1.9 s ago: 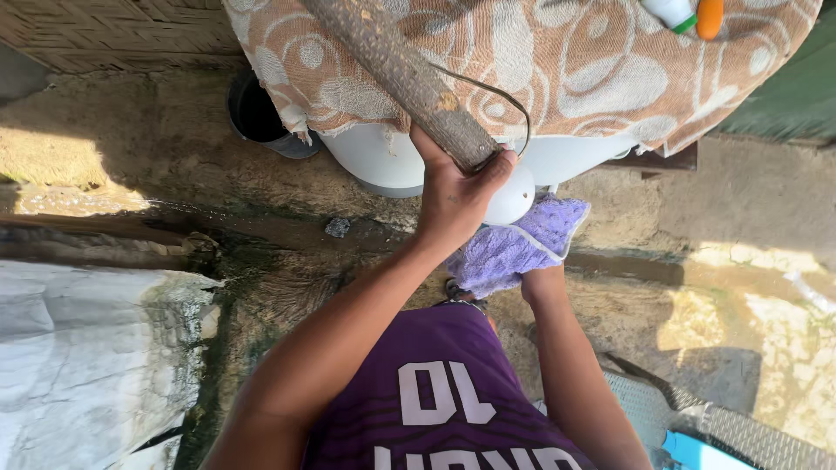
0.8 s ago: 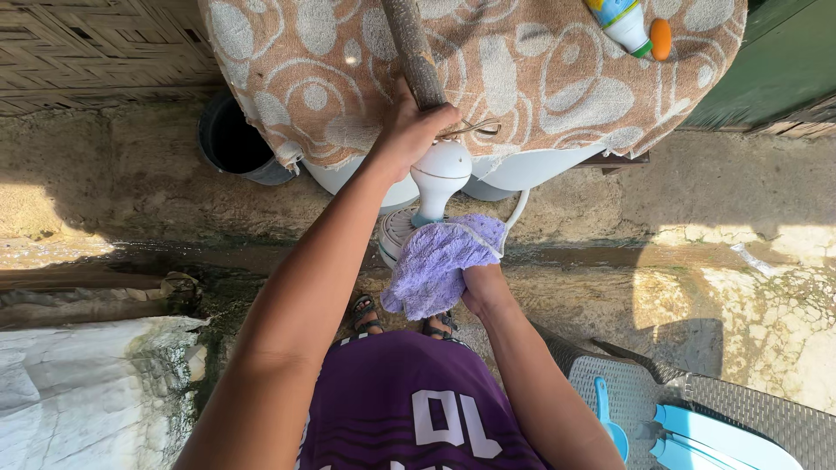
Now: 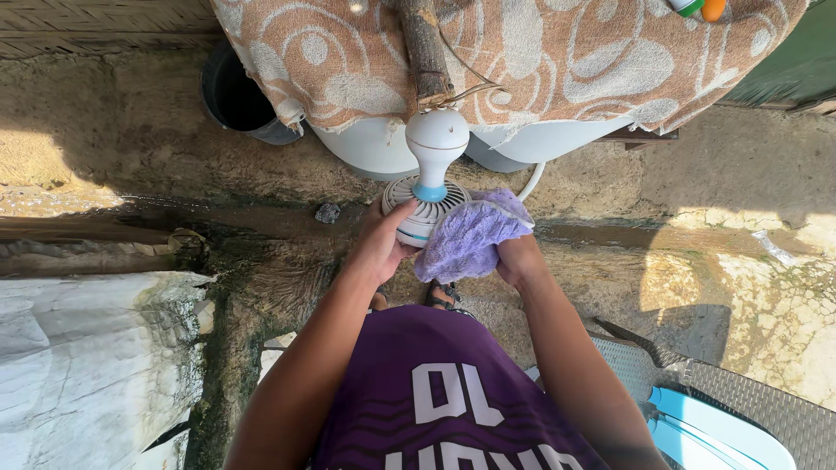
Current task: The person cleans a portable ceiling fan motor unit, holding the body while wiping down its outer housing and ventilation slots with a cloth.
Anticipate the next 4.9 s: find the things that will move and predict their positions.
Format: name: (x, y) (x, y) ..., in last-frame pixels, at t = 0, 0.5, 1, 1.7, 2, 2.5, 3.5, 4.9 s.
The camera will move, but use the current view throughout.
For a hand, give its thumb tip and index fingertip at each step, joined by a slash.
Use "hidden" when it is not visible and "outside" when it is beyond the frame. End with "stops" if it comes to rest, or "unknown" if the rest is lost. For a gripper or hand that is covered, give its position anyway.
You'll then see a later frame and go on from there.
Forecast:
white and blue fan motor unit: (430, 191) (429, 189) (423, 184) (415, 173) (411, 159) (413, 156) (406, 154) (409, 148)
purple cleaning cloth: (470, 236) (493, 220) (461, 224) (499, 202) (473, 200) (458, 201) (458, 182) (452, 178)
left hand: (412, 201)/(409, 188) (417, 202)/(393, 196) (424, 202)/(386, 195) (394, 189)/(387, 176) (371, 160)/(382, 168) (392, 169)/(392, 164) (392, 171)/(376, 142) (391, 172)/(385, 160)
right hand: (489, 210)/(478, 201) (477, 247)/(477, 206) (451, 238)/(447, 201) (502, 188)/(485, 182) (470, 177)/(454, 165) (448, 182)/(439, 182) (441, 159)/(435, 151) (433, 182)/(439, 171)

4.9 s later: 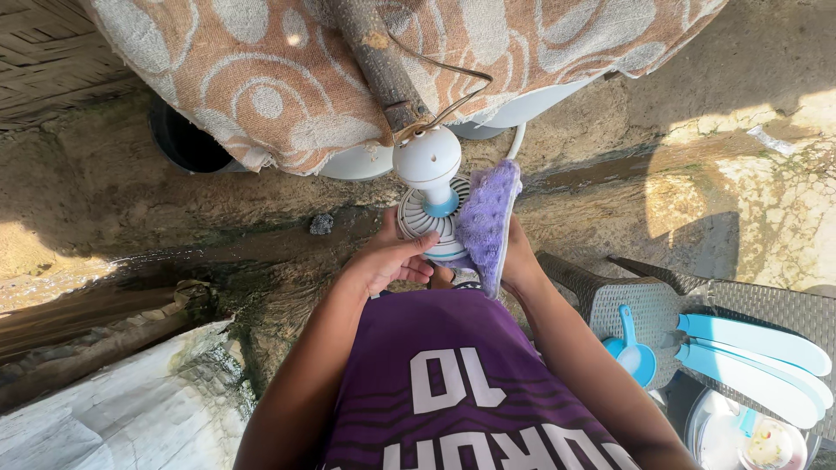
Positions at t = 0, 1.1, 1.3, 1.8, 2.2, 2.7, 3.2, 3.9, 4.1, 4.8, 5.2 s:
white and blue fan motor unit: (439, 201) (432, 196) (434, 198) (435, 199) (429, 196) (429, 197) (425, 200) stops
purple cleaning cloth: (489, 222) (492, 225) (491, 221) (490, 214) (491, 208) (482, 208) (517, 200) (499, 201) (495, 201) (473, 207) (474, 184)
left hand: (432, 239)/(411, 212) (427, 222)/(402, 186) (428, 222)/(400, 186) (431, 224)/(398, 188) (425, 220)/(395, 186) (426, 222)/(393, 185) (419, 224)/(398, 188) (418, 219)/(396, 186) (419, 219)/(398, 187) (419, 223)/(397, 185) (415, 220)/(386, 183)
right hand: (471, 232)/(471, 213) (476, 210)/(480, 190) (481, 196)/(478, 190) (473, 184)/(470, 183) (479, 192)/(466, 186) (451, 169)/(439, 173) (518, 203)/(502, 200) (510, 214)/(505, 196) (480, 214)/(478, 214) (456, 179)/(453, 189) (463, 199)/(454, 187)

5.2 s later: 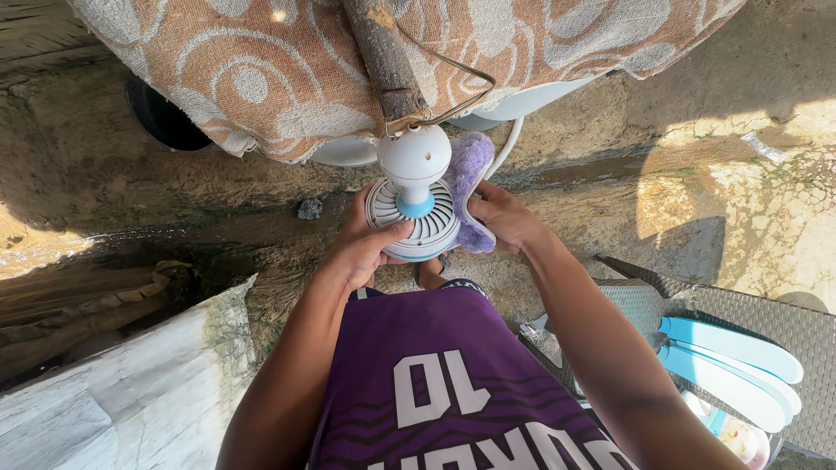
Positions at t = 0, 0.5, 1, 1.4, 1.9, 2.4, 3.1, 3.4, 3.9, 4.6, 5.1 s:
purple cleaning cloth: (470, 187) (468, 218) (477, 183) (461, 220) (457, 200) (458, 210) (483, 219) (500, 225) (459, 194) (462, 205) (450, 212)
right hand: (458, 202)/(449, 188) (446, 175)/(440, 193) (496, 186)/(484, 178) (459, 202)/(456, 199) (461, 210)/(465, 199) (459, 205)/(455, 200) (496, 204)/(484, 197) (522, 198)/(508, 191) (460, 209)/(464, 201) (459, 233)/(462, 221) (453, 244)/(451, 230)

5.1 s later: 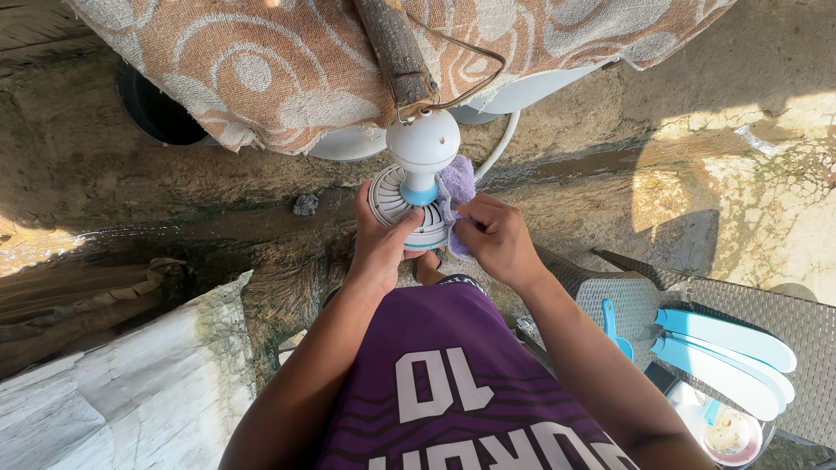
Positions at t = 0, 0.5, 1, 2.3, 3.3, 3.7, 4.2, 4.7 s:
right hand: (460, 228)/(457, 215) (470, 219)/(466, 211) (451, 232)/(447, 219) (478, 224)/(455, 210) (468, 228)/(443, 217) (462, 229)/(441, 222) (487, 210)/(458, 202) (447, 232)/(432, 222)

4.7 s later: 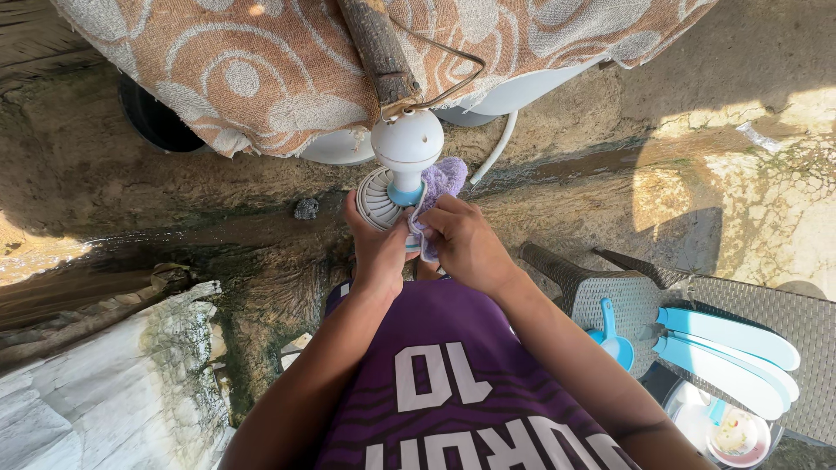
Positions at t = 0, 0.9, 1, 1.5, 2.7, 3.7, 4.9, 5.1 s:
purple cleaning cloth: (439, 193) (491, 210) (488, 209) (467, 196) (452, 197) (442, 199) (441, 200) (446, 207)
left hand: (411, 214)/(360, 193) (385, 201)/(366, 201) (392, 209)/(361, 197) (405, 213)/(374, 192) (402, 208)/(365, 192) stops
right hand: (438, 233)/(423, 224) (513, 200)/(492, 183) (510, 199)/(492, 181) (480, 199)/(469, 193) (471, 216)/(450, 215) (450, 232)/(436, 228) (449, 224)/(432, 223) (463, 217)/(446, 216)

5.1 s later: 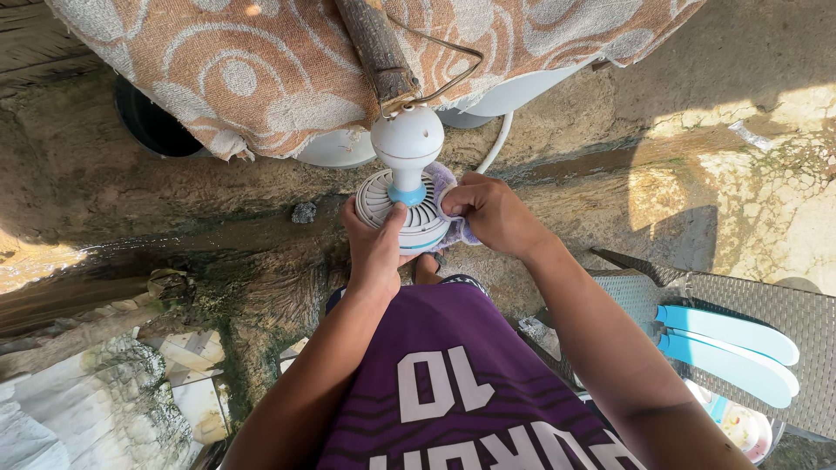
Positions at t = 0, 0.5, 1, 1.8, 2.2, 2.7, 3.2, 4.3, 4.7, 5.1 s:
purple cleaning cloth: (448, 205) (441, 193) (446, 185) (509, 190) (496, 187) (458, 200) (458, 205) (457, 207) (481, 149) (504, 170)
left hand: (400, 207)/(357, 195) (399, 206)/(359, 194) (399, 209)/(361, 196) (384, 199)/(366, 196) (378, 199)/(373, 204) (393, 206)/(379, 195) (390, 204)/(368, 187) (390, 204)/(371, 185) (386, 204)/(374, 185) (388, 203)/(377, 184)
right hand: (465, 215)/(448, 214) (454, 221)/(437, 220) (443, 229)/(428, 228) (539, 183)/(536, 166) (530, 171)/(507, 154) (459, 197)/(454, 190) (432, 179)/(433, 175) (432, 184)/(433, 179) (512, 150)/(495, 137) (529, 154)/(506, 139)

